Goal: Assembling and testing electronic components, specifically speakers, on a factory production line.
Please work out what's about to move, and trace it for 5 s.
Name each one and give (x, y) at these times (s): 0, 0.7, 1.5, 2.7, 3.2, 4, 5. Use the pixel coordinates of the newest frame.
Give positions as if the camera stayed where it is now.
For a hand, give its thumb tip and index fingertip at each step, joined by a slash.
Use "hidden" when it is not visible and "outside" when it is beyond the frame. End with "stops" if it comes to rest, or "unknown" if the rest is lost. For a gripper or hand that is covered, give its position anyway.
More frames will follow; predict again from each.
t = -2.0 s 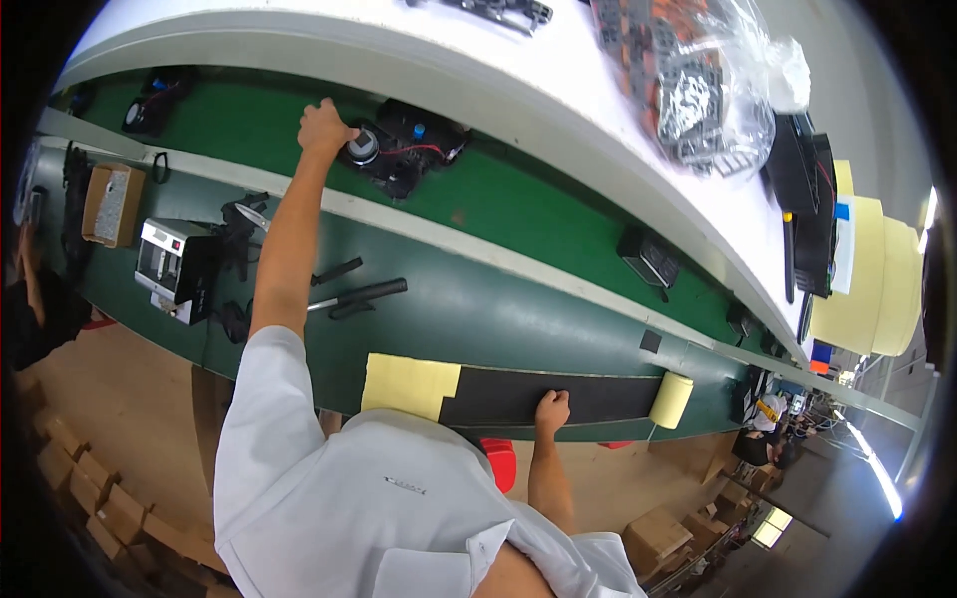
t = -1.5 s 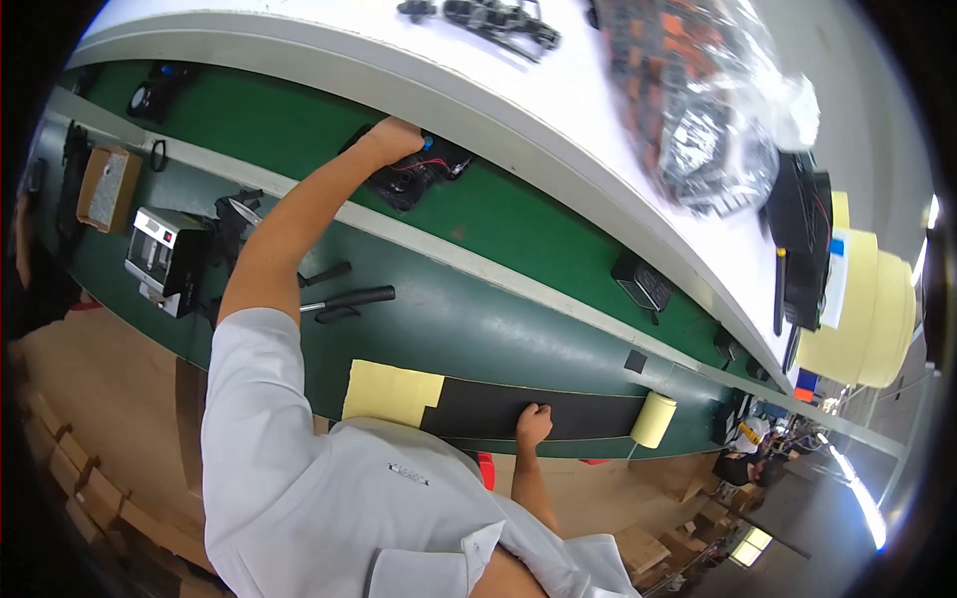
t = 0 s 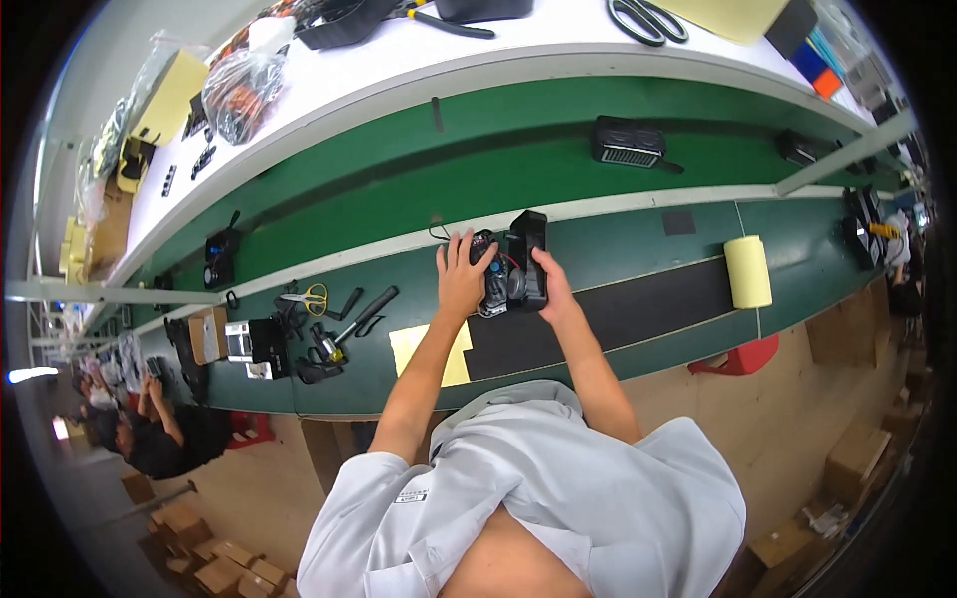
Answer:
black portable speaker with strap: (508, 266) (510, 256) (498, 260) (493, 260) (496, 260) (507, 269) (521, 281)
left hand: (479, 268)/(486, 245) (491, 261)/(490, 252) (481, 264)/(460, 249) (472, 261)/(453, 243) (462, 256)/(462, 259) (461, 245)/(461, 260) (483, 259)/(481, 264)
right hand: (535, 250)/(526, 245) (504, 253)/(528, 218) (494, 272)/(496, 219) (494, 279)/(488, 223) (478, 268)/(473, 224) (518, 235)/(525, 236) (492, 281)/(486, 258)

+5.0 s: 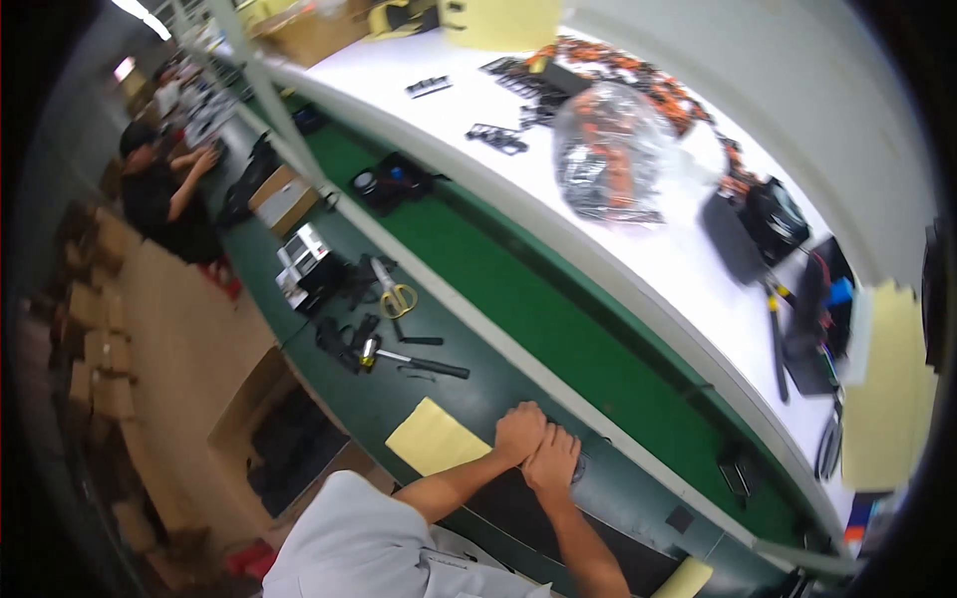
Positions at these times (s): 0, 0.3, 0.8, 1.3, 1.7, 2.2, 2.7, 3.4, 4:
black portable speaker with strap: (550, 457) (530, 441) (587, 395) (634, 355) (682, 409) stops
black portable speaker with strap: (392, 181) (392, 181) (392, 181) (392, 181) (392, 181) (392, 181) (392, 181) (392, 181) (425, 214)
small black foam pad: hidden hidden hidden hidden (454, 474) (474, 473) (522, 438) (397, 186) hidden
left hand: (539, 411)/(532, 411) (529, 397)/(524, 400) (458, 431)/(458, 426) (410, 487)/(407, 478) (437, 450)/(436, 443) (448, 459)/(444, 454) (452, 455)/(452, 456) (449, 436)/(448, 441) (420, 212)/(425, 210)
right hand: (531, 437)/(544, 417) (530, 428)/(549, 405) (591, 404)/(607, 372) (622, 369)/(630, 355) (459, 479)/(464, 452) (471, 485)/(477, 469) (518, 425)/(521, 426) (403, 194)/(415, 177) (485, 476)/(489, 478)

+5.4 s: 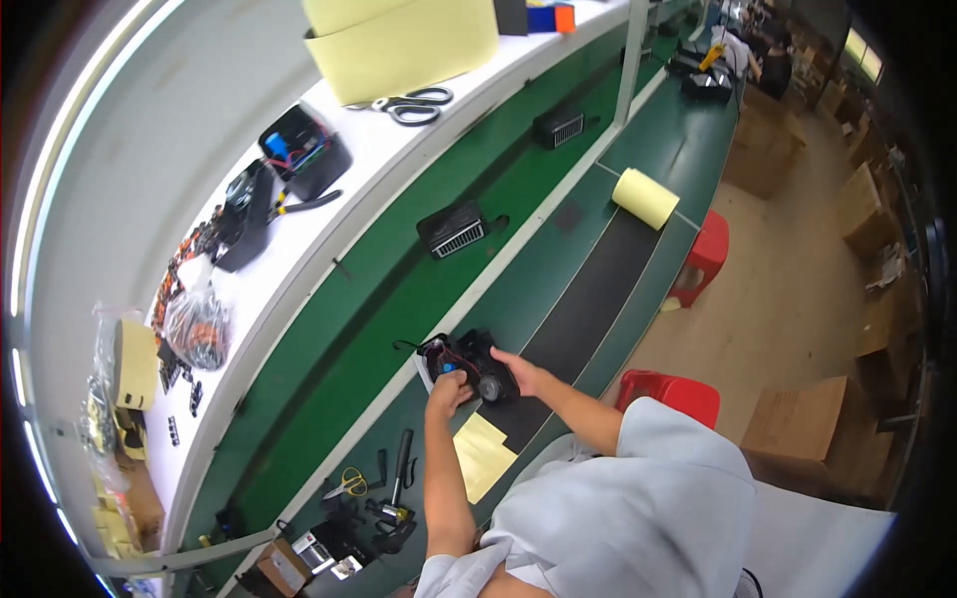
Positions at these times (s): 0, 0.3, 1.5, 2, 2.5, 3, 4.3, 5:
black portable speaker with strap: (468, 368) (463, 347) (452, 347) stops
left hand: (463, 376)/(463, 379) (448, 381)/(441, 386) (436, 357)/(423, 356) (447, 351)/(430, 355) stops
right hand: (489, 352)/(470, 370) (480, 304)/(468, 320) (447, 348)/(446, 311) (460, 359)/(445, 313) (461, 358)/(445, 311) (461, 360)/(444, 314) (466, 358)/(448, 310) (468, 358)/(451, 309)

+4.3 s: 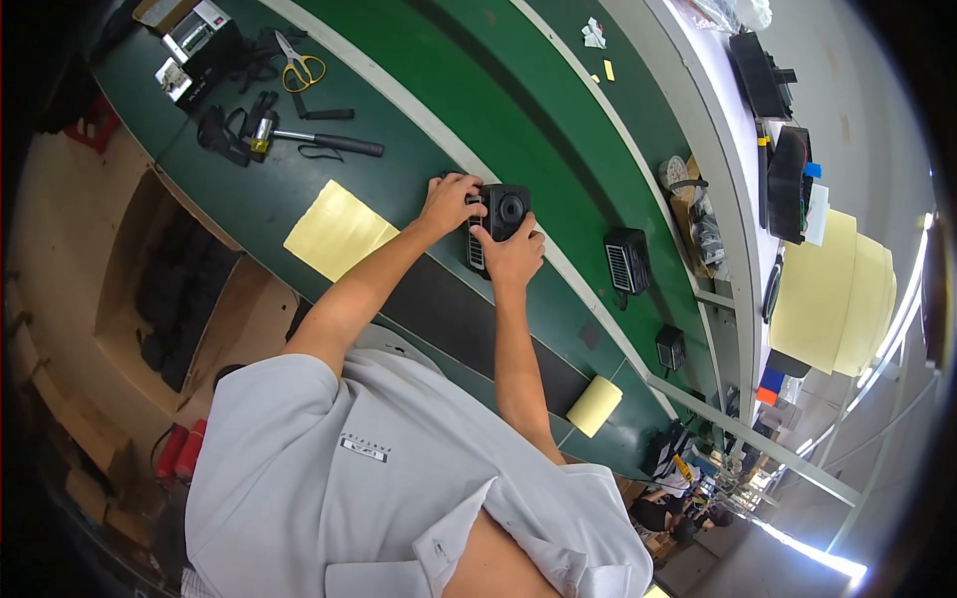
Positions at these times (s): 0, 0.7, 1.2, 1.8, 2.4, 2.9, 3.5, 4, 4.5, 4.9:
black portable speaker with strap: (498, 224) (497, 226) (498, 225) (499, 227) (499, 242) (484, 264) (485, 259) (481, 268) (475, 277) (496, 244)
left hand: (483, 213)/(481, 186) (483, 211)/(479, 186) (470, 203)/(477, 177) (472, 187)/(474, 186) (471, 192)/(454, 182) (476, 203)/(460, 206) (481, 206)/(468, 208) (484, 210)/(467, 215) (485, 221)/(474, 219) (397, 200)/(396, 197)
right hand: (473, 231)/(531, 215) (472, 233)/(532, 219) (470, 234)/(530, 209) (472, 235)/(518, 199) (493, 229)/(524, 230) (525, 254)/(522, 259) (523, 256)/(519, 262) (512, 252)/(510, 264) (467, 264)/(480, 236) (492, 252)/(497, 215)

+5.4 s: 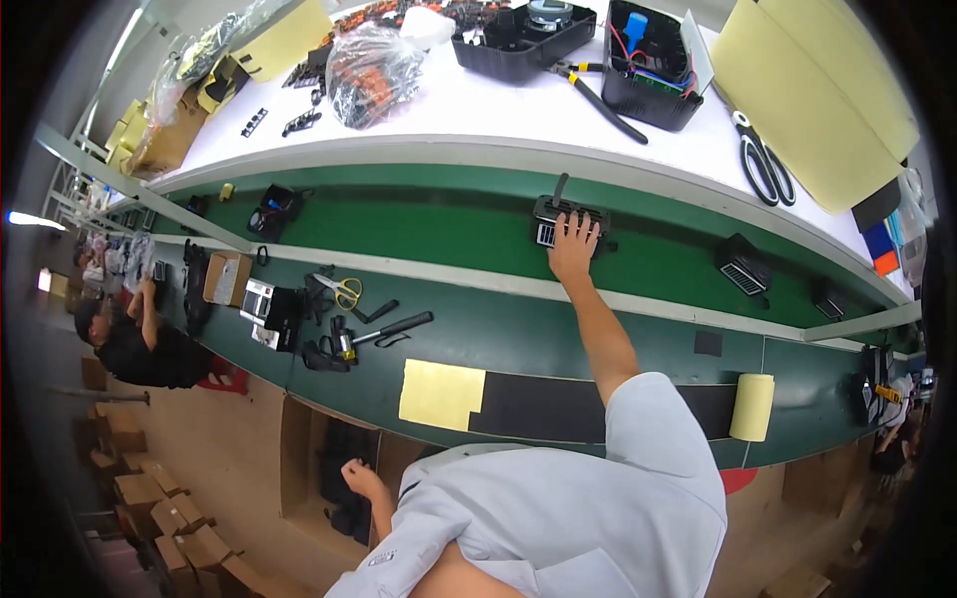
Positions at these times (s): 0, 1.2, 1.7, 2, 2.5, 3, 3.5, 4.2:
black portable speaker with strap: (570, 226) (588, 235) stops
small black foam pad: hidden (495, 406) (399, 301) (287, 225) (277, 207) (285, 197) (309, 173) (305, 158)
left hand: (356, 452)/(359, 450) (468, 384)/(456, 384) (444, 380)/(443, 384) (409, 369)/(415, 372) (415, 380)/(416, 384) (410, 378)/(410, 381) (409, 375)/(410, 376) (346, 249)/(349, 251)
right hand: (562, 239)/(569, 212) (502, 398)/(506, 393) (419, 287)/(421, 287) (293, 224)/(298, 217) (281, 215)/(279, 203) (309, 206)/(312, 204) (350, 168)/(381, 149) (429, 378)/(432, 382)

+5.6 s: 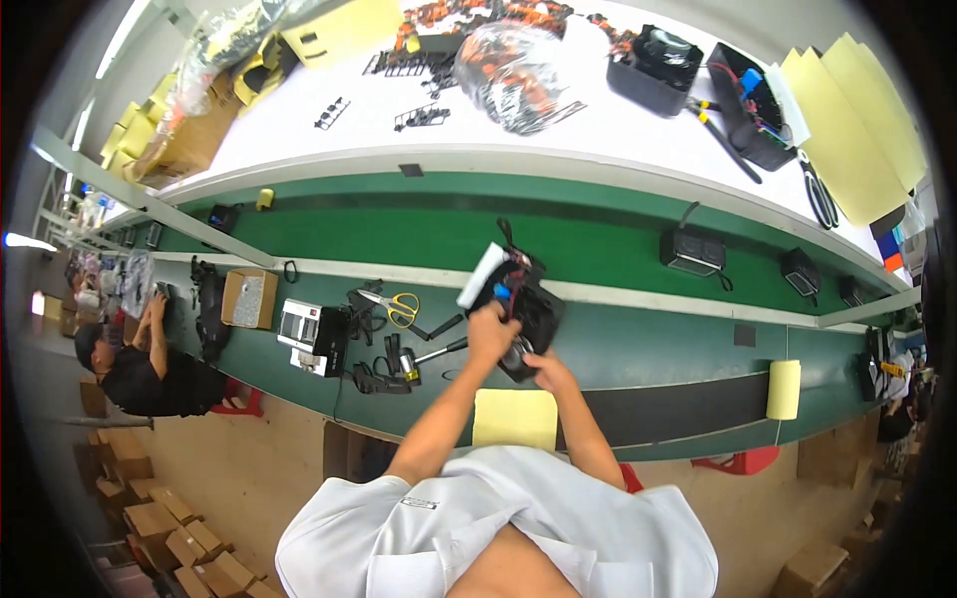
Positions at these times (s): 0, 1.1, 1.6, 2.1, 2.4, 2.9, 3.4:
black portable speaker with strap: (516, 306) (618, 340) (621, 345) (609, 343) (607, 341) (601, 335) (599, 332)
left hand: (517, 324)/(503, 319) (574, 342)/(578, 318) (594, 332)/(604, 324) (597, 334)/(599, 330) (577, 342)/(567, 324) (596, 349)/(577, 342) (598, 351)/(584, 345)
right hand: (521, 355)/(516, 330) (653, 336)/(642, 331) (630, 343)/(629, 338) (622, 331)/(639, 326) (624, 338)/(642, 331) (593, 347)/(635, 317) (593, 347)/(635, 312)

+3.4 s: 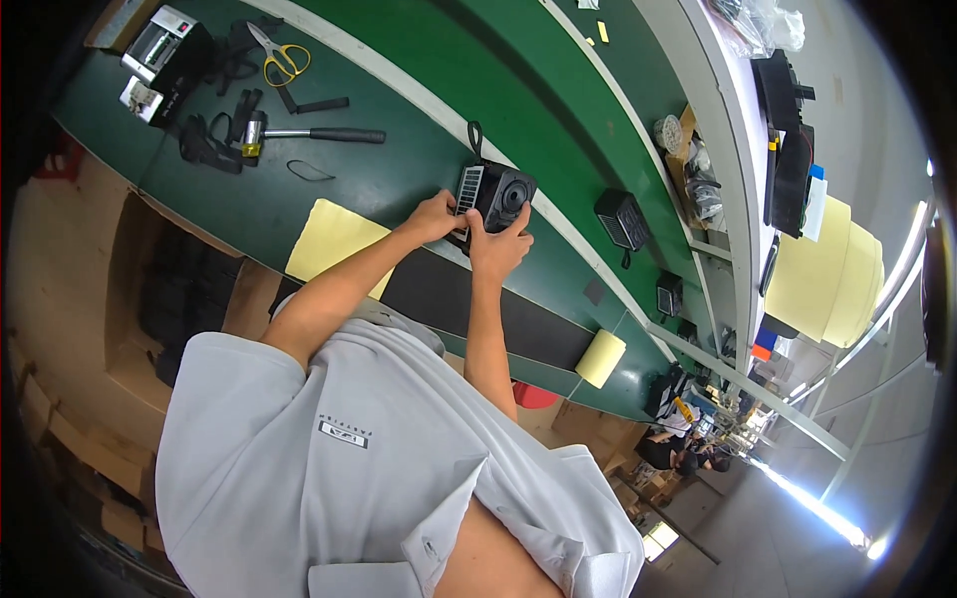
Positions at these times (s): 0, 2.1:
black portable speaker with strap: (492, 203) (450, 203)
left hand: (466, 219)/(452, 205) (458, 157)/(439, 154)
right hand: (469, 213)/(531, 207) (501, 197)/(496, 200)

